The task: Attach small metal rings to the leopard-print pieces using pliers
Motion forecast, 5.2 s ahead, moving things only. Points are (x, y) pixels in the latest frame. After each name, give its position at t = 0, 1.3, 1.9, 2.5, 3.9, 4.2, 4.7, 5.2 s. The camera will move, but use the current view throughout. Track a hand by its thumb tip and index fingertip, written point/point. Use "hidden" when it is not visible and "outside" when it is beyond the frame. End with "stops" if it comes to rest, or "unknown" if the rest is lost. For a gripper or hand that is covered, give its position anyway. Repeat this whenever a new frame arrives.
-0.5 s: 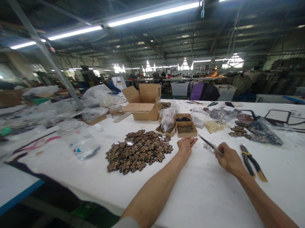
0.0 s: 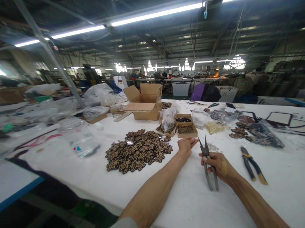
grey metal needle-nose pliers: (207, 158) (199, 162) (202, 160) (202, 159) (201, 161) stops
left hand: (195, 139)/(191, 138) (195, 137)/(191, 137) (199, 138)/(196, 137) (199, 139)/(195, 138) (193, 132)/(197, 136) (194, 133)/(198, 137) (194, 132)/(198, 137) (196, 133)/(200, 138)
right hand: (204, 159)/(200, 156) (200, 166)/(195, 160) (202, 164)/(197, 159) (202, 163)/(197, 158) (202, 166)/(197, 163) stops

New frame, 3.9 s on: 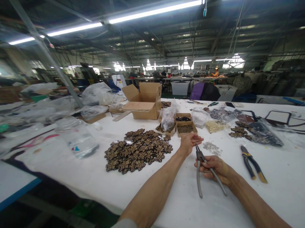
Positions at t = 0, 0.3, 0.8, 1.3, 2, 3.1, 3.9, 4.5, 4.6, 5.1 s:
grey metal needle-nose pliers: (202, 161) (202, 161) (202, 161) (202, 161) (204, 158) (221, 144) (226, 142) (224, 143) stops
left hand: (193, 132)/(197, 136) (195, 132)/(198, 136) (195, 131)/(199, 136) (197, 132)/(201, 137) (201, 139)/(201, 138) (219, 158)/(225, 162) (223, 155)/(221, 158) (222, 165)/(209, 149) (223, 165)/(209, 148) (226, 163)/(211, 150)
right hand: (203, 165)/(198, 162) (204, 166)/(198, 162) (202, 167)/(198, 162) (203, 166)/(198, 162) (204, 162)/(199, 156) (219, 147)/(216, 144) (220, 146)/(215, 146) (215, 146)/(213, 143) (213, 146)/(212, 143) (211, 144)/(212, 144)

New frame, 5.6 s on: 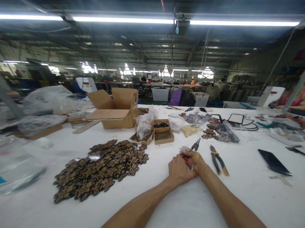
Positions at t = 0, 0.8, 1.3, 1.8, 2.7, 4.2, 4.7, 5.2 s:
grey metal needle-nose pliers: (194, 149) (194, 149) (194, 149) (195, 149) (192, 149) (189, 156) (185, 165) (180, 175)
right hand: (184, 152)/(185, 152) (183, 152)/(185, 151) (183, 152)/(185, 151) (184, 152)/(185, 151) (187, 148)/(185, 154) (194, 160)/(188, 161) unknown

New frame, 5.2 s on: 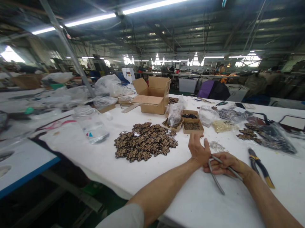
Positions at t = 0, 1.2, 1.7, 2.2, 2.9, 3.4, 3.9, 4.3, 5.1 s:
grey metal needle-nose pliers: (214, 163) (233, 150) (231, 151) (227, 152) (226, 153) (226, 154) (227, 154) (227, 155) (222, 153)
left hand: (208, 142)/(207, 139) (198, 133)/(199, 132) (204, 137)/(205, 138) (203, 137)/(204, 137) (202, 138)/(205, 138) (202, 138)/(206, 139) (204, 138)/(207, 139) (203, 141)/(205, 142) (205, 137)/(202, 135)
right hand: (224, 169)/(209, 160) (245, 162)/(228, 149) (243, 163)/(226, 150) (239, 164)/(225, 153) (237, 166)/(225, 155) (236, 166)/(223, 155) (236, 166)/(224, 156) (235, 165)/(223, 156) (233, 166)/(220, 153)

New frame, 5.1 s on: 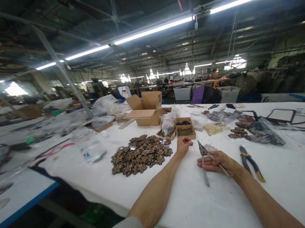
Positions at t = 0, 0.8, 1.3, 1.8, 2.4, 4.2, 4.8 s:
grey metal needle-nose pliers: (205, 155) (201, 158) (201, 157) (200, 156) (201, 157) (214, 146) (211, 148)
right hand: (215, 165)/(204, 155) (211, 168)/(199, 158) (211, 168)/(199, 158) (212, 168)/(199, 158) (211, 167)/(199, 157) (205, 146)/(204, 144) (205, 148)/(204, 144)

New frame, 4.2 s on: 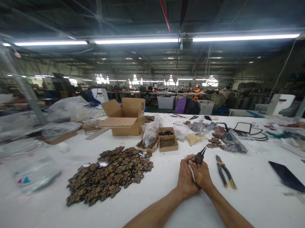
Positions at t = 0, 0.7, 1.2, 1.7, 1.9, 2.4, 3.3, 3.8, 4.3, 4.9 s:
grey metal needle-nose pliers: (198, 161) (196, 163) (196, 165) (202, 161) (200, 163) (200, 162) (199, 162) (200, 161) (198, 167) (184, 185)
right hand: (190, 161)/(189, 159) (190, 163)/(189, 159) (190, 164)/(189, 160) (193, 162)/(194, 160) (191, 163)/(191, 162) (189, 163)/(192, 163) (188, 163)/(191, 162) (188, 163)/(192, 162) (193, 173)/(192, 169) (186, 195)/(178, 190)

